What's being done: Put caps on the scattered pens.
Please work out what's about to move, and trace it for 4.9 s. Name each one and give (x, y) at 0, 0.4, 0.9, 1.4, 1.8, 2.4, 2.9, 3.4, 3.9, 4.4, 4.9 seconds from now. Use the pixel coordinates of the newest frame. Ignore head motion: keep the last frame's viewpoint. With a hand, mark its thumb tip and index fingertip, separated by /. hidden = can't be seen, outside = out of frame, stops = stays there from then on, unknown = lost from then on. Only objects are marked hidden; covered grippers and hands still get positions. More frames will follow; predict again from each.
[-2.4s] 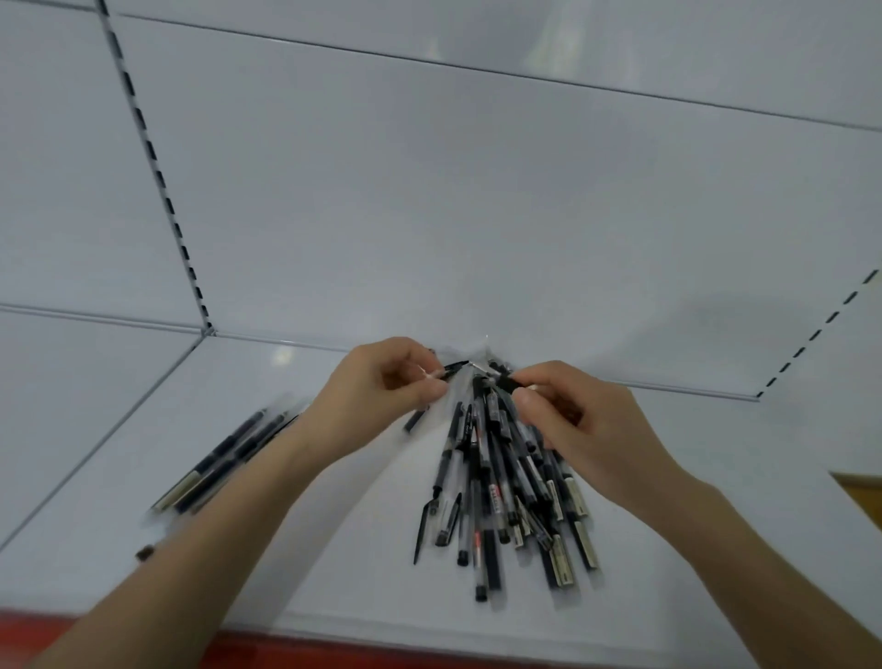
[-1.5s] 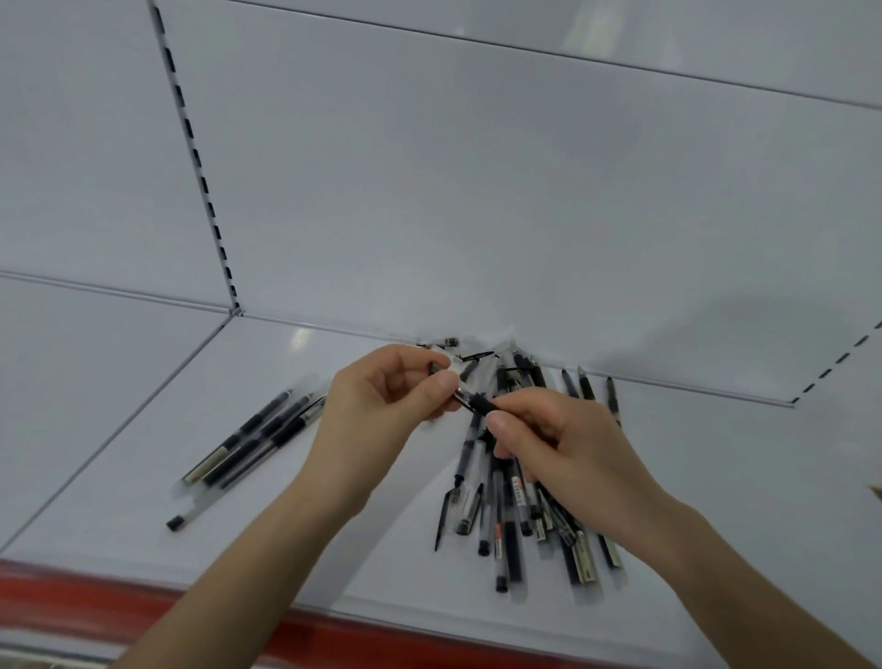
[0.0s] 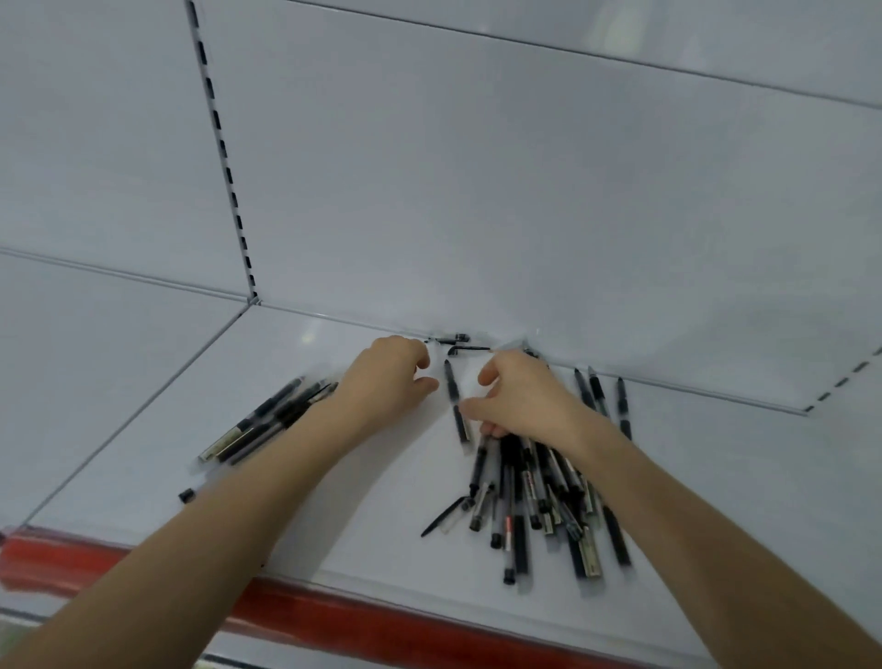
black rollerball pen with pale label: (456, 403) (459, 399) (513, 366) (532, 386) (512, 401) (515, 390) (473, 423) (476, 396) (335, 479) stops
frosted clear pen cap: hidden hidden (410, 340) (444, 340) (430, 347) (406, 358) (419, 344) (445, 335) hidden hidden hidden
black rollerball pen with pale label: (480, 462) (480, 462) (480, 462) (480, 462) (480, 462) (480, 462) (480, 462) (480, 462) (480, 462) (460, 433) (554, 386)
left hand: (434, 369)/(423, 354) (411, 365)/(415, 346) (413, 327)/(418, 313) (443, 333)/(459, 312) (439, 348)/(429, 341) (417, 336)/(440, 328) (411, 316)/(416, 324) (438, 313)/(435, 310) (393, 360)/(400, 342) (377, 391)/(374, 363) (429, 383)/(433, 372)
right hand: (461, 402)/(480, 386) (452, 408)/(478, 401) (517, 383)/(509, 390) (526, 398)/(523, 413) (510, 408)/(504, 426) (515, 400)/(516, 436) (472, 432)/(473, 461) (469, 401)/(469, 428) (463, 406)/(490, 429) (459, 409)/(492, 423) (541, 369)/(546, 352)

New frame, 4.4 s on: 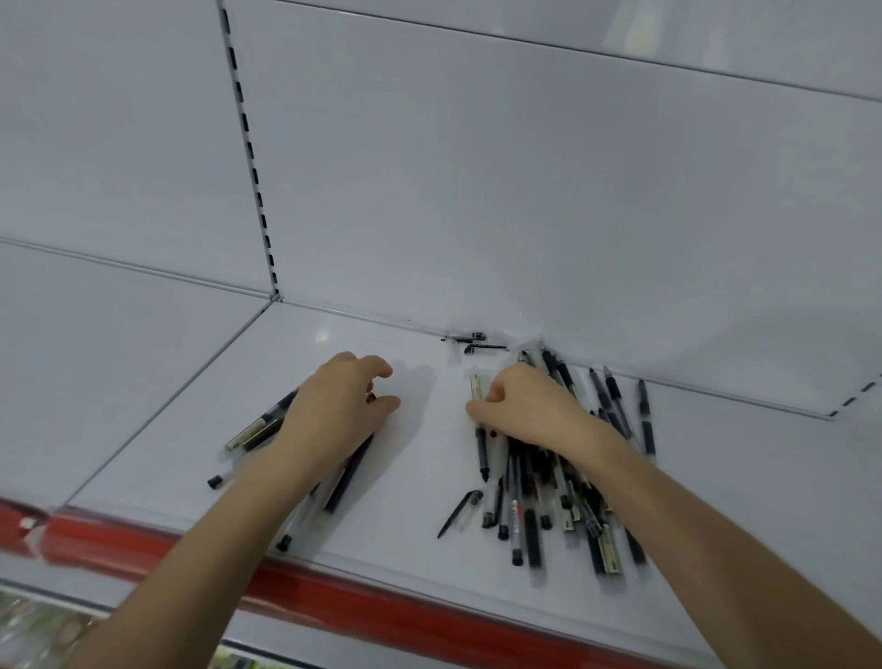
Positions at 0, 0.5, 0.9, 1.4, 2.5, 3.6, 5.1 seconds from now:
black rollerball pen with pale label: (480, 425) (570, 380) (636, 377) (626, 363) (559, 371) (404, 465) (404, 465)
frosted clear pen cap: hidden hidden hidden (492, 343) (493, 316) hidden (415, 407)
pen cap with black clip: hidden (472, 408) (472, 408) (472, 408) (472, 408) hidden (522, 336)
left hand: (395, 386)/(391, 359) (446, 379)/(449, 369) (491, 361)/(489, 352) (495, 323)/(512, 307) (485, 303)/(484, 293) (391, 374)/(393, 349) (519, 455)/(485, 434)
right hand: (475, 406)/(507, 420) (557, 367)/(562, 350) (599, 383)/(603, 368) (590, 377)/(588, 370) (536, 386)/(525, 383) (453, 397)/(445, 389) (520, 336)/(514, 337)

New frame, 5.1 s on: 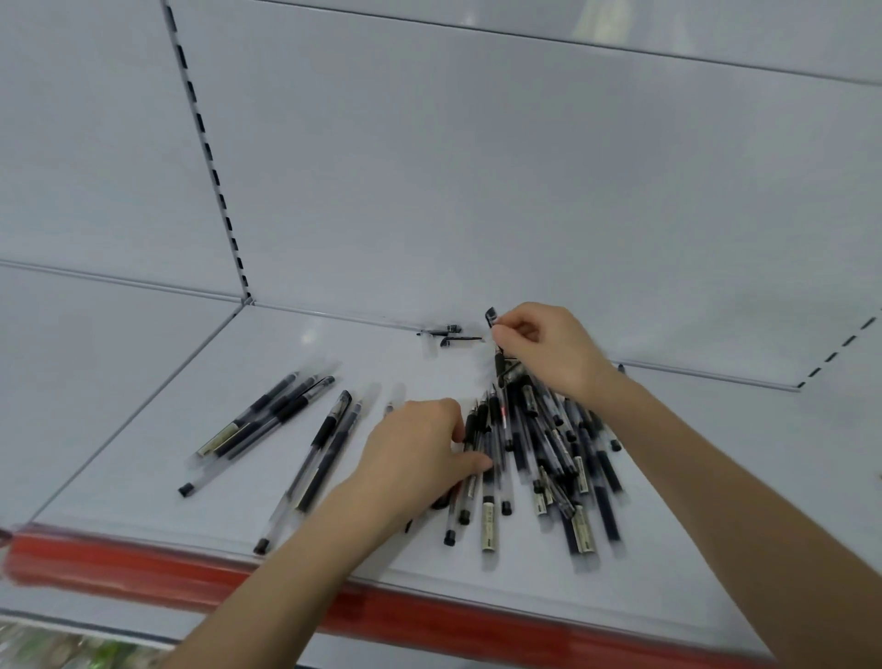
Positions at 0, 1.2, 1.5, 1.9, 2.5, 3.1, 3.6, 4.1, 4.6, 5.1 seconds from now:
clear gel pen with black grip: (456, 490) (466, 389) (449, 396) (357, 404) (344, 416) (331, 445) stops
pen cap with black clip: (493, 326) (504, 338) (490, 346) (396, 360) (355, 387) stops
black rollerball pen with pale label: (489, 492) (489, 492) (489, 492) (489, 492) (489, 492) (489, 492) (489, 492) (504, 497) (520, 524) (528, 527)
frosted clear pen cap: hidden hidden hidden hidden hidden hidden (537, 359) (555, 369) (549, 367) (542, 365)
left hand: (494, 443)/(460, 425) (476, 387)/(474, 389) (460, 390)/(461, 393) (362, 389)/(356, 401) (390, 431)/(349, 405) (462, 414)/(452, 409) (489, 436)/(472, 415) (512, 448)/(489, 444) (543, 471)/(487, 471) (533, 469)/(500, 482)
right hand: (491, 326)/(486, 327) (521, 317)/(513, 316) (509, 325)/(502, 326) (470, 343)/(463, 337) (433, 345)/(433, 347) (504, 348)/(503, 336) (529, 367)/(536, 360) (547, 377)/(552, 367) (547, 380)/(549, 368) (537, 376)/(542, 362)

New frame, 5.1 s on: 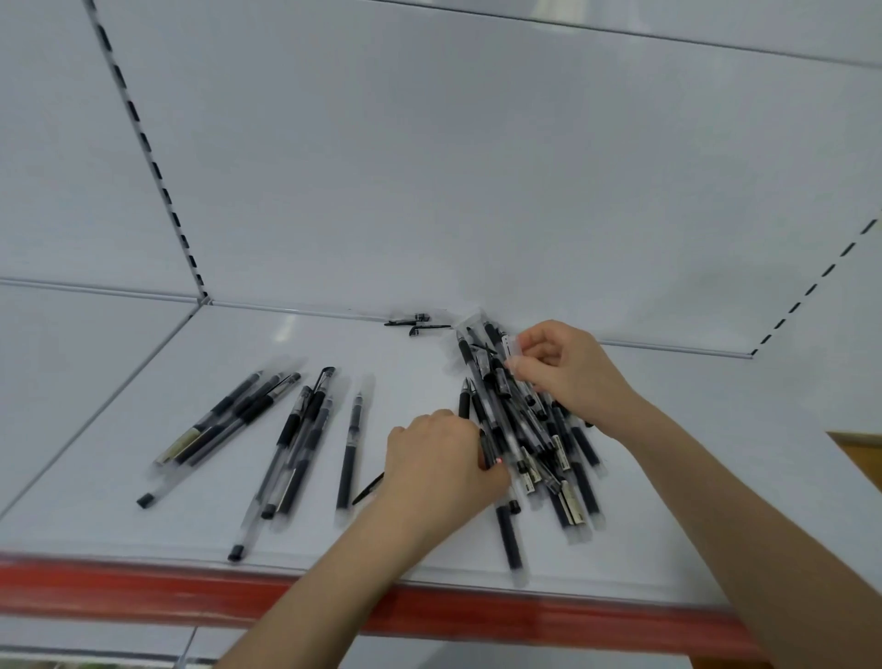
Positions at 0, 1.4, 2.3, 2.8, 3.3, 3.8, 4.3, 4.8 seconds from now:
black rollerball pen with pale label: (502, 508) (426, 389) (421, 382) (374, 399) (303, 419) (275, 429) stops
frosted clear pen cap: (509, 348) (498, 320) (466, 314) (425, 353) (338, 390) (329, 388) stops
clear gel pen with black grip: (464, 403) (464, 403) (464, 403) (464, 403) (464, 403) (475, 447) (470, 445) (493, 406)
pen cap with black clip: (369, 488) (369, 488) (369, 488) (369, 488) (369, 488) (388, 474) (392, 428) (386, 382)
left hand: (504, 450)/(473, 466) (433, 383)/(442, 390) (439, 381)/(441, 381) (393, 393)/(397, 397) (324, 399)/(317, 392) (415, 446)/(404, 434) (399, 419)/(406, 426) (375, 362)/(392, 343)
right hand: (505, 359)/(509, 345) (509, 319)/(483, 316) (482, 320)/(478, 297) (441, 348)/(438, 331) (424, 437)/(447, 418) (447, 417)/(459, 409) (451, 439)/(472, 422) (479, 405)/(502, 443)

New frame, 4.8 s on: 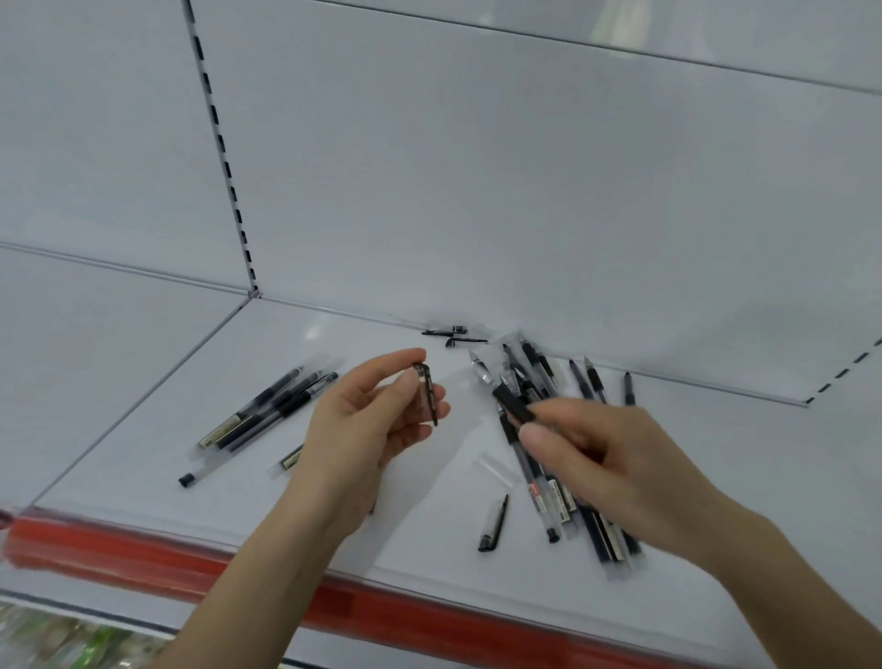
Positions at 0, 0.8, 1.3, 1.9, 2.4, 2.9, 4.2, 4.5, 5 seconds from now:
clear gel pen with black grip: (537, 430) (534, 435) (410, 467) (403, 473) stops
pen cap with black clip: (427, 393) (480, 361) (421, 383) (440, 412) stops
clear gel pen with black grip: (529, 476) (529, 476) (529, 476) (536, 463) (598, 407) (559, 433) (407, 476) stops
pen cap with black clip: (493, 524) (493, 524) (493, 524) (493, 524) (491, 414) (461, 404) hidden hidden hidden
clear gel pen with black grip: hidden hidden (504, 395) (504, 395) (504, 395) (504, 395) (504, 395) (512, 400) (611, 376)
left hand: (415, 371)/(434, 354) (481, 357)/(482, 346) (421, 366)/(429, 356) (525, 486)/(485, 463) (490, 420)/(484, 413) (478, 400)/(485, 391) (393, 361)/(385, 337) (416, 364)/(412, 347) (521, 366)/(500, 367)
right hand: (518, 426)/(538, 468) (511, 420)/(538, 466) (512, 439)/(518, 448) (521, 432)/(534, 450) (590, 426)/(582, 428) (564, 452)/(542, 443) (504, 403)/(518, 404) (516, 399)/(527, 403) (605, 393)/(604, 401)

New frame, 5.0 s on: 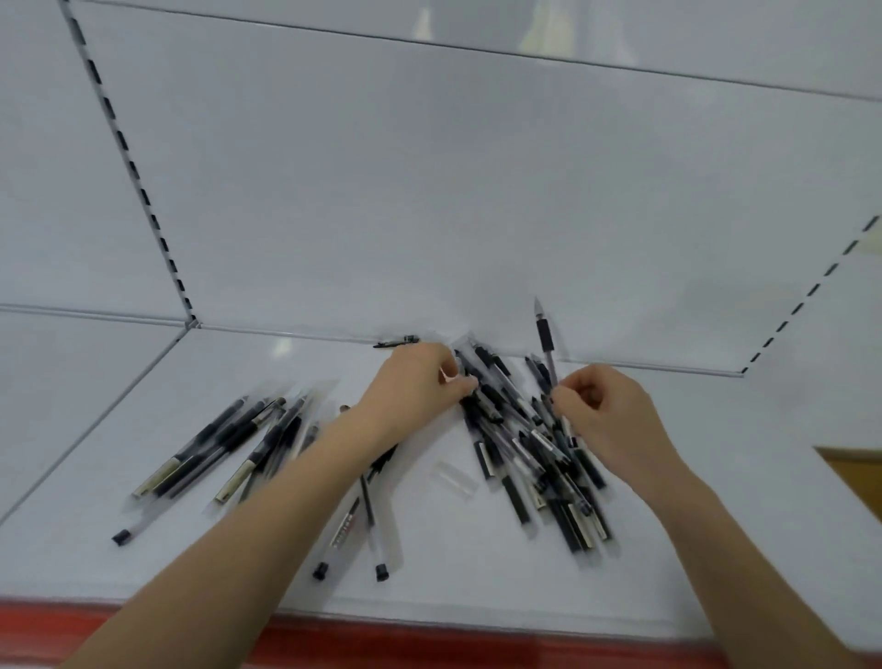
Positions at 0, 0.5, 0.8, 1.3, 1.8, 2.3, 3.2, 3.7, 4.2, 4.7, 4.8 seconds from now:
clear gel pen with black grip: (553, 372) (560, 362) (551, 362) (537, 384) (461, 440) (332, 487) hidden hidden hidden hidden hidden
pen cap with black clip: hidden (458, 350) (428, 345) (448, 362) (395, 394) (366, 422) hidden hidden hidden hidden hidden
black rollerball pen with pale label: hidden hidden hidden hidden hidden hidden (533, 428) (490, 444) (495, 438) (500, 471) (495, 468)
frosted clear pen cap: (456, 479) (456, 479) (456, 479) (456, 479) (456, 479) (454, 487) (450, 502) (396, 349) (385, 368) (369, 379) (382, 391)
left hand: (472, 370)/(453, 372) (443, 345)/(451, 348) (411, 343)/(425, 338) (446, 361)/(468, 360) (386, 371)/(405, 368) (339, 375)/(330, 370) (451, 490)/(462, 474) (408, 339)/(426, 312) (395, 357)/(432, 327) (421, 360)/(419, 343) (418, 362)/(427, 347)
right hand: (554, 388)/(554, 396) (569, 372)/(558, 376) (553, 375)/(548, 368) (558, 392)/(535, 387) (473, 428)/(472, 468) (470, 432)/(483, 446) (526, 438)/(520, 420) (473, 442)/(484, 457) (486, 435)/(481, 451) (497, 468)/(494, 492) (478, 453)/(486, 488)

